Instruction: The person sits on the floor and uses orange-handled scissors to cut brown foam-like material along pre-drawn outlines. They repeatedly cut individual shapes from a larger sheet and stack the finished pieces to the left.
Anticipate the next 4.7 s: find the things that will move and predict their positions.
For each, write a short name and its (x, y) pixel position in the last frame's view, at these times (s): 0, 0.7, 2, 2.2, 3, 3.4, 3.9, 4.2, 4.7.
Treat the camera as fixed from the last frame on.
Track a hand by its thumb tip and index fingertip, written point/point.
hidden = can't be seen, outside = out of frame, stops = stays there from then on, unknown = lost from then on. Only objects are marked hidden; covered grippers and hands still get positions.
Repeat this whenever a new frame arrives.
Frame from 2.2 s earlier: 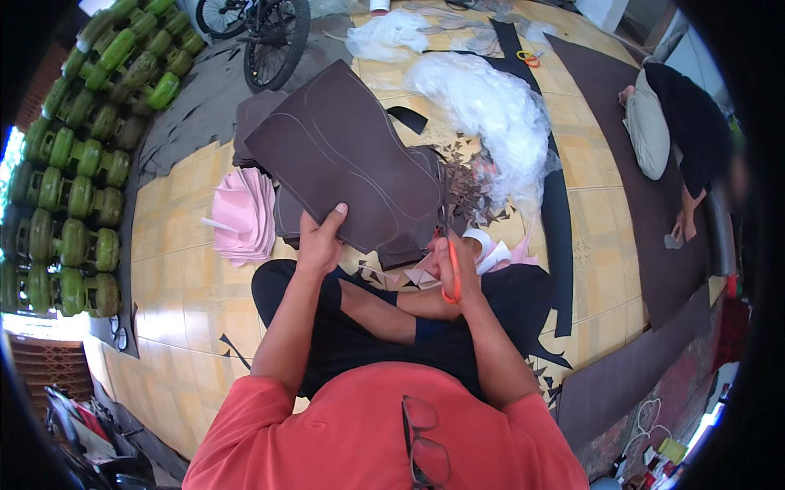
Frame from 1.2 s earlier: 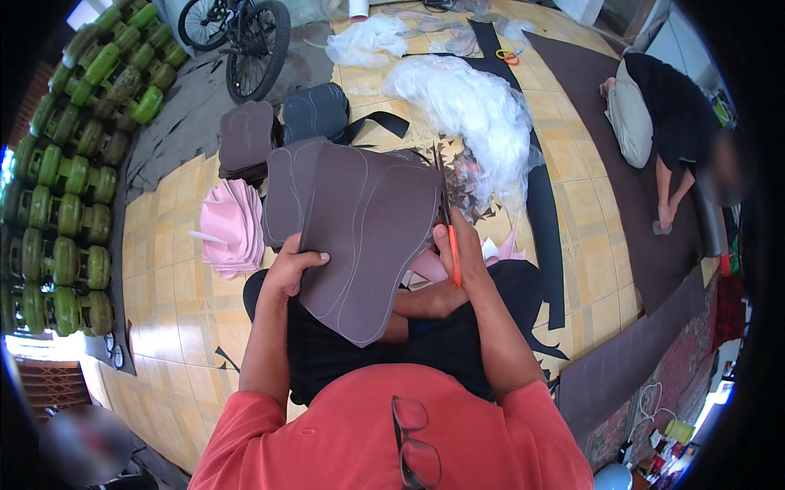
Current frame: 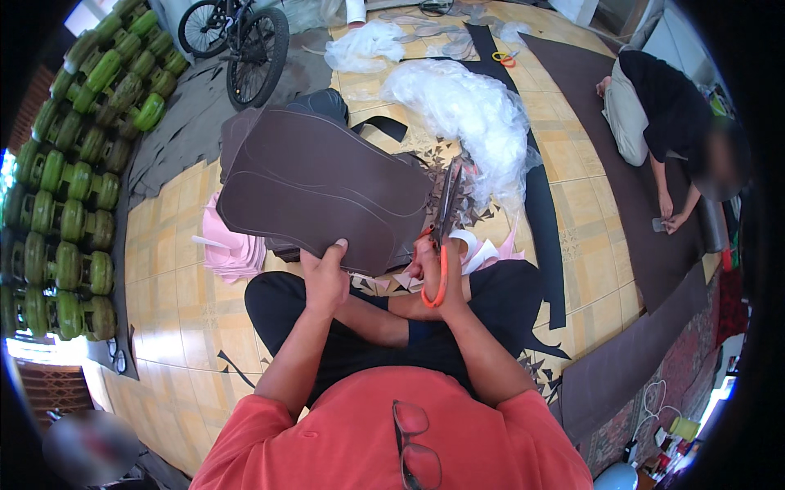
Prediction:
orange-handled scissors: (439, 235) (452, 229) (452, 239) (453, 239) (474, 235) (458, 237) (444, 223) (439, 228) (450, 230)
brown sheet with two sole outlines: (321, 189) (337, 224) (315, 196) stops
brown sheet with two sole outlines: (379, 174) (379, 174) (383, 206) (383, 207) (442, 165) (363, 146) (339, 169) (337, 170) (353, 200)
left hand: (343, 245)/(328, 218) (310, 257)/(313, 229) (395, 248)/(368, 234) (391, 249)/(363, 231) (432, 178)/(419, 174) (380, 192)/(368, 168) (364, 218)/(355, 196) (349, 214)/(339, 191) (336, 233)/(332, 207)
right hand: (422, 242)/(419, 248) (443, 228)/(438, 237) (442, 241)/(441, 258) (442, 239)/(440, 255) (469, 232)/(455, 245) (450, 238)/(444, 249) (435, 224)/(438, 227) (431, 228)/(430, 238) (441, 233)/(443, 242)

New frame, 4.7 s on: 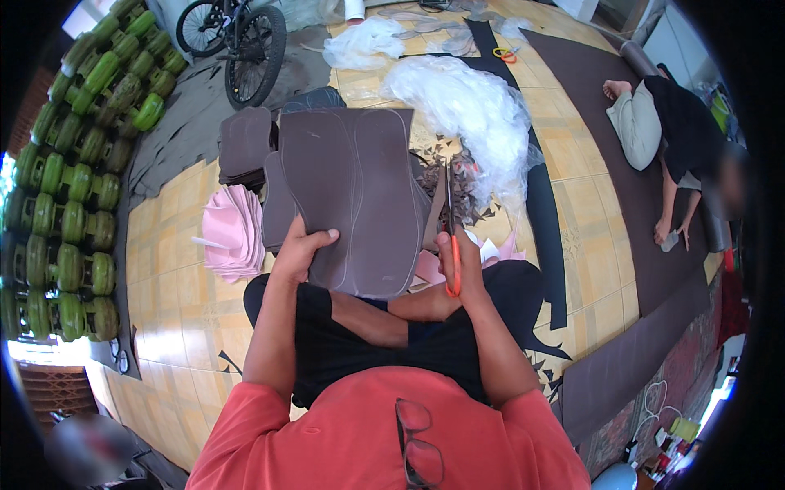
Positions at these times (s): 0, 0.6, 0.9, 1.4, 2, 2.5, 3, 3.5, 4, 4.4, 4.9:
orange-handled scissors: (450, 230) (448, 226) (452, 231) (474, 226) (456, 233) (436, 228) (446, 230) (462, 238) (456, 237) (456, 235) (448, 240)
brown sheet with two sole outlines: (351, 201) (381, 239) (361, 236) (365, 235) (323, 220) (354, 255) (333, 252) (297, 200) stops
narrow brown piece with one sole outline: hidden hidden hidden hidden hidden hidden hidden (371, 209) (371, 209) (369, 208) (347, 178)
left hand: (334, 235)/(330, 207) (350, 268)/(352, 237) (326, 263)/(335, 234) (311, 244)/(337, 234) (318, 239)/(314, 221) (336, 260)/(336, 239) (316, 249)/(317, 232) (273, 222)/(260, 213) (387, 243)/(365, 224) (384, 237)/(364, 227) (379, 197)/(370, 183)
right hand: (441, 234)/(443, 243) (436, 224)/(447, 229) (445, 234)/(450, 251) (448, 238)/(448, 233) (445, 238)/(439, 247) (425, 231)/(434, 232) (437, 238)/(446, 248) (456, 239)/(454, 260) (446, 241)/(451, 258) (446, 237)/(452, 255) (439, 244)/(443, 254)

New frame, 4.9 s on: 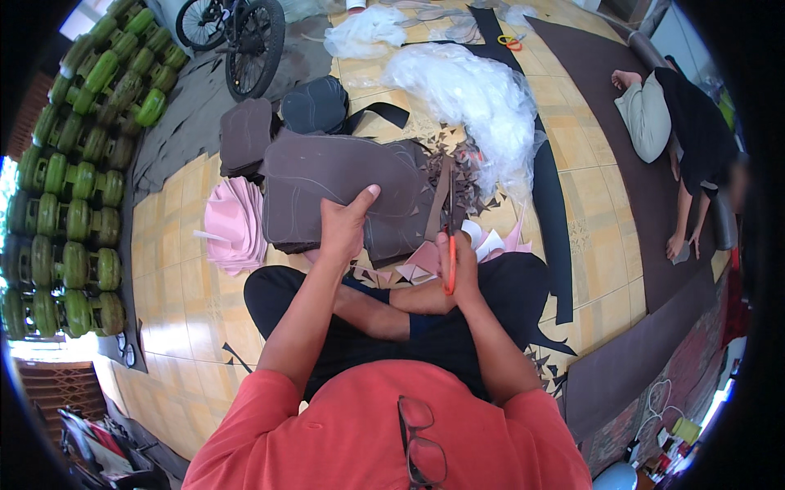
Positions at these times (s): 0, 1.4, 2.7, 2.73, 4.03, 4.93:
orange-handled scissors: (450, 232) (427, 242) (458, 229) (464, 225) (428, 254) (424, 262)
narrow brown piece with one sole outline: (343, 169) (363, 243) (368, 303) (371, 300) (337, 178) (353, 180)
left hand: (376, 188)/(367, 173) (353, 202)/(354, 179) (380, 260)/(399, 255) (374, 251)/(393, 247) (365, 215)/(353, 180) (352, 201)/(322, 154)
right hand: (441, 236)/(445, 246) (412, 250)/(425, 245) (437, 234)/(436, 244) (441, 233)/(440, 239) (415, 261)/(427, 263) (411, 268)/(430, 273)

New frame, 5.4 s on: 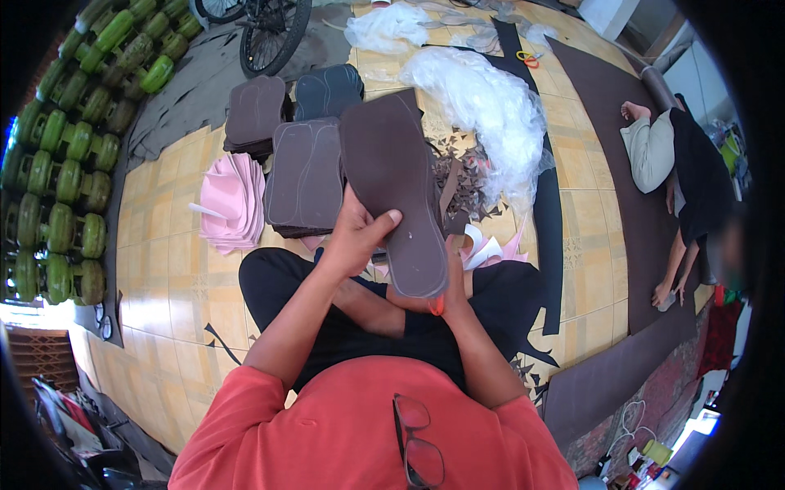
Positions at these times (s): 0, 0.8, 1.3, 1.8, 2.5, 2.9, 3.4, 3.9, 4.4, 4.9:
orange-handled scissors: (438, 263) (442, 243) (444, 237) (442, 234) (455, 223) (453, 224) (459, 225) (468, 225) (451, 229) (445, 223)
narrow brown piece with one sole outline: (396, 190) (400, 222) (396, 255) (378, 260) (292, 171) (293, 173) (289, 171) (289, 171) hidden hidden
brown sheet with two sole outlines: (375, 168) (375, 168) (375, 168) (375, 168) (375, 168) (375, 168) (400, 185) (446, 163) (405, 135) (360, 148)
left hand: (396, 211)/(372, 171) (387, 206)/(381, 180) (389, 232)/(389, 202) (378, 235)/(382, 209) (311, 191)/(291, 172) (304, 187)/(280, 179) (398, 239)/(372, 227) (395, 194)/(382, 190) (374, 198)/(365, 171) (371, 212)/(358, 184)
right hand: (423, 254)/(417, 247) (428, 245)/(428, 241) (432, 236)/(440, 234) (431, 236)/(437, 248) (452, 226)/(444, 249) (449, 226)/(443, 249) (455, 222)/(445, 244) (464, 220)/(449, 239) (444, 230)/(441, 240) (435, 222)/(433, 230)

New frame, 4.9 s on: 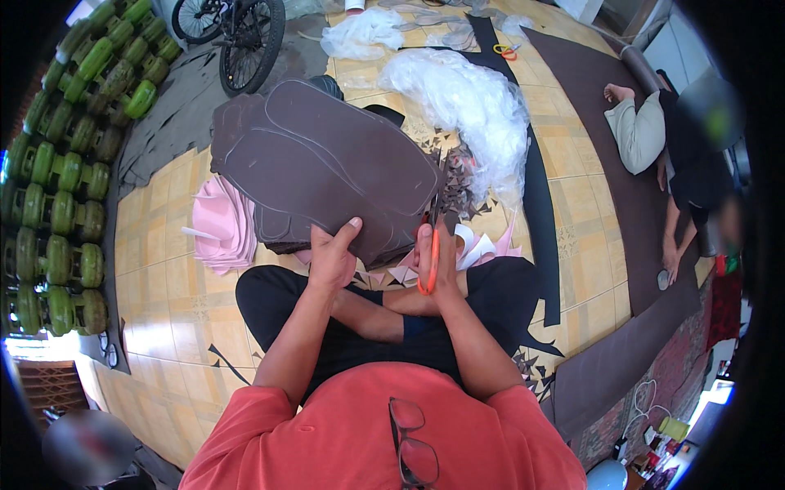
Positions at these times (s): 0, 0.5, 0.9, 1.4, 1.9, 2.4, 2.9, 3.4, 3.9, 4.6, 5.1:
orange-handled scissors: (433, 225) (449, 234) (448, 223) (465, 227) (463, 229) (440, 234) (440, 241) (439, 225) (444, 231) (452, 233) (445, 234)
brown sheet with two sole outlines: (329, 165) (336, 177) (375, 232) (346, 228) (355, 199) (320, 179) (312, 174) (357, 241) (349, 245) (298, 181) (295, 184)
left hand: (357, 222)/(343, 195) (332, 224)/(321, 192) (336, 266)/(340, 230) (307, 260)/(319, 228) (356, 268)/(357, 236) (335, 233)/(321, 207) (312, 229)/(303, 202) (315, 270)/(324, 234) (303, 270)/(317, 230) (270, 208)/(262, 193) (367, 222)/(354, 210)
right hand: (422, 225)/(422, 234) (437, 235)/(438, 249) (438, 224)/(442, 225) (458, 234)/(453, 249) (432, 244)/(434, 241) (431, 236)/(432, 236) (433, 245)/(430, 257) (428, 225)/(435, 229) (430, 235)/(437, 243) (448, 236)/(444, 259) (440, 235)/(439, 257)

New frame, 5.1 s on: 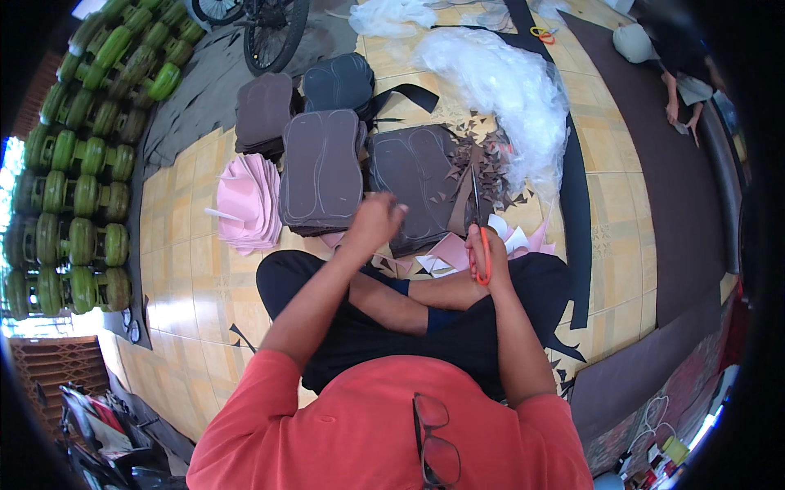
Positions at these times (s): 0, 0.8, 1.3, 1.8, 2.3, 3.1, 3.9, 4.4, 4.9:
orange-handled scissors: (478, 225) (487, 220) (477, 227) (472, 231) (479, 225) (502, 219) (483, 222) (478, 222) (476, 229)
brown sheet with two sole outlines: (412, 181) (427, 124) (371, 153) (353, 158) (387, 205) (380, 242) (354, 165) stops
left hand: (398, 208)/(384, 194) (405, 167)/(394, 156) (392, 204)/(387, 185) (369, 196)/(365, 177) (368, 229)/(363, 202) (348, 256)/(356, 228) (376, 212)/(367, 194) (369, 217)/(362, 195) (362, 212)/(356, 191)
right hand: (473, 226)/(471, 249) (481, 219)/(472, 241) (469, 226)/(471, 232) (465, 230)/(466, 241) (467, 225)/(474, 234) (492, 222)/(484, 238) (466, 225)/(469, 230) (462, 222)/(475, 228) (463, 231)/(470, 238)

